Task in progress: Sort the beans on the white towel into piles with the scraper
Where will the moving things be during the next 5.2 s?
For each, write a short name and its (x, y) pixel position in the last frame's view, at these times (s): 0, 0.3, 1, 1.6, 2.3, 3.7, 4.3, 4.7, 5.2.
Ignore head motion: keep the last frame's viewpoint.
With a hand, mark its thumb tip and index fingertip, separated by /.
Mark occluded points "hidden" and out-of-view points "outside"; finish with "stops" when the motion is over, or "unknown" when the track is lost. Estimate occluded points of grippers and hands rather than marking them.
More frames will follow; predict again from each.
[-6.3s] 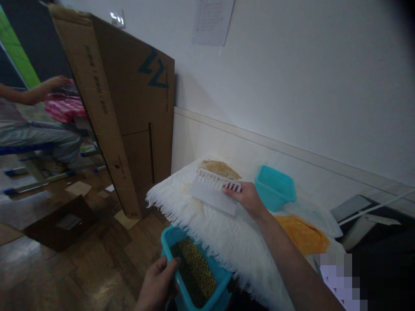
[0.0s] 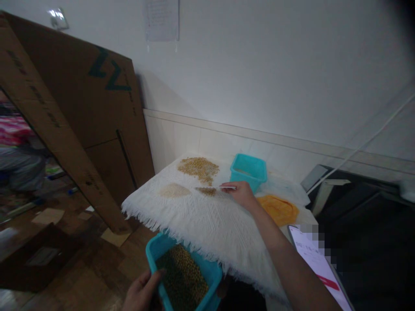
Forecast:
white slotted plastic scraper: (218, 188) (220, 195) (217, 197) (215, 199) (218, 210) (221, 216) (233, 204) (231, 218) (226, 223)
small batch of yellow soybeans: (207, 191) (209, 195) (208, 199) (206, 203) (203, 208) (204, 213) stops
right hand: (222, 189)/(219, 187) (228, 194)/(226, 191) (225, 196)/(222, 194) (222, 198)/(219, 195) (229, 209)/(222, 205) (237, 220)/(228, 213) (242, 209)/(237, 206) (238, 221)/(234, 217) (232, 225)/(226, 220)

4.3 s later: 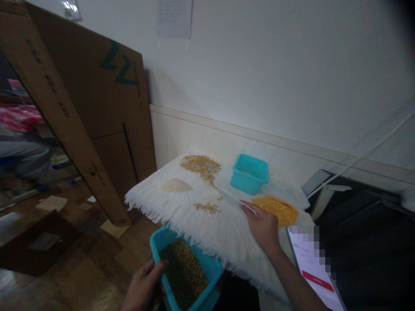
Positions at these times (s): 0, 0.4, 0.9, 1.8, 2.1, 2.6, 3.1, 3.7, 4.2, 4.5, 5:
white slotted plastic scraper: (234, 201) (232, 214) (227, 218) (225, 221) (224, 221) (220, 220) (216, 222) (220, 201) (217, 197) (225, 193) (233, 206)
small batch of yellow soybeans: (207, 207) (207, 207) (205, 208) (204, 212) stops
right hand: (243, 206)/(238, 204) (239, 217)/(235, 213) (233, 220)/(227, 216) (229, 223)/(222, 218) (227, 223)/(221, 218) (226, 222)/(219, 218) (224, 223)/(216, 219) (227, 201)/(227, 204) (223, 196)/(228, 200) (232, 194)/(234, 197) (241, 205)/(242, 209)

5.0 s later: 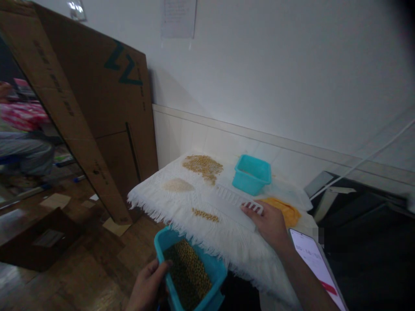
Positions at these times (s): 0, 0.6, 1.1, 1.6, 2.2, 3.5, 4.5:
white slotted plastic scraper: (236, 206) (247, 245) (242, 247) (239, 243) (238, 259) (238, 255) (231, 248)
right hand: (244, 206)/(244, 209) (271, 260)/(254, 254) (257, 259)/(245, 255) (253, 255)/(242, 251) (248, 263)/(238, 255) (249, 266)/(239, 257) (242, 257)/(234, 251)

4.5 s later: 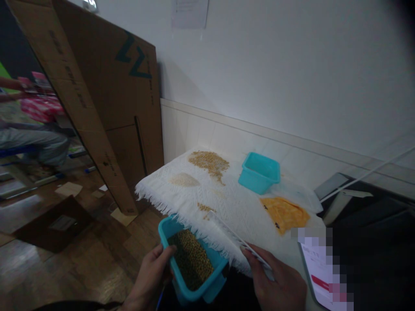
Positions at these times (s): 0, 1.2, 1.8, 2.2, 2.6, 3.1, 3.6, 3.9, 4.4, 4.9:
white slotted plastic scraper: (238, 243) (235, 246) (231, 233) (240, 234) (237, 234) (229, 232) (232, 231) (232, 231) (230, 231) (224, 226)
teal tub of green and yellow beans: (193, 257) (190, 256) (189, 254) (189, 255) (189, 254) (189, 254) (187, 253) stops
right hand: (249, 252)/(241, 247) (251, 260)/(240, 253) (244, 246)/(238, 242) (253, 246)/(246, 242) (249, 247)/(241, 242) (243, 243)/(238, 241) (245, 242)/(237, 238) (244, 240)/(239, 238) (241, 242)/(236, 238) (234, 230)/(230, 231)

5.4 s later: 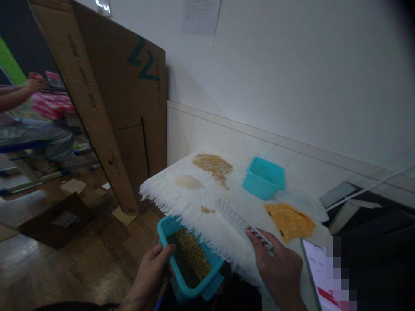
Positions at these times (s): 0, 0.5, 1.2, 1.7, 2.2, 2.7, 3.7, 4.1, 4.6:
white slotted plastic scraper: (241, 226) (238, 232) (231, 235) (233, 228) (229, 230) (225, 228) (230, 226) (226, 223) (219, 237)
small batch of yellow soybeans: (207, 210) (205, 211) (204, 214) (203, 211) (201, 213) (200, 215) (202, 211) (200, 211) hidden
right hand: (252, 232)/(249, 231) (250, 235)/(245, 236) (243, 244)/(236, 243) (242, 232)/(239, 231) (239, 233)/(235, 234) (235, 231)/(230, 231) (238, 229)/(236, 230) (235, 228)/(233, 228) (230, 242)/(222, 240)

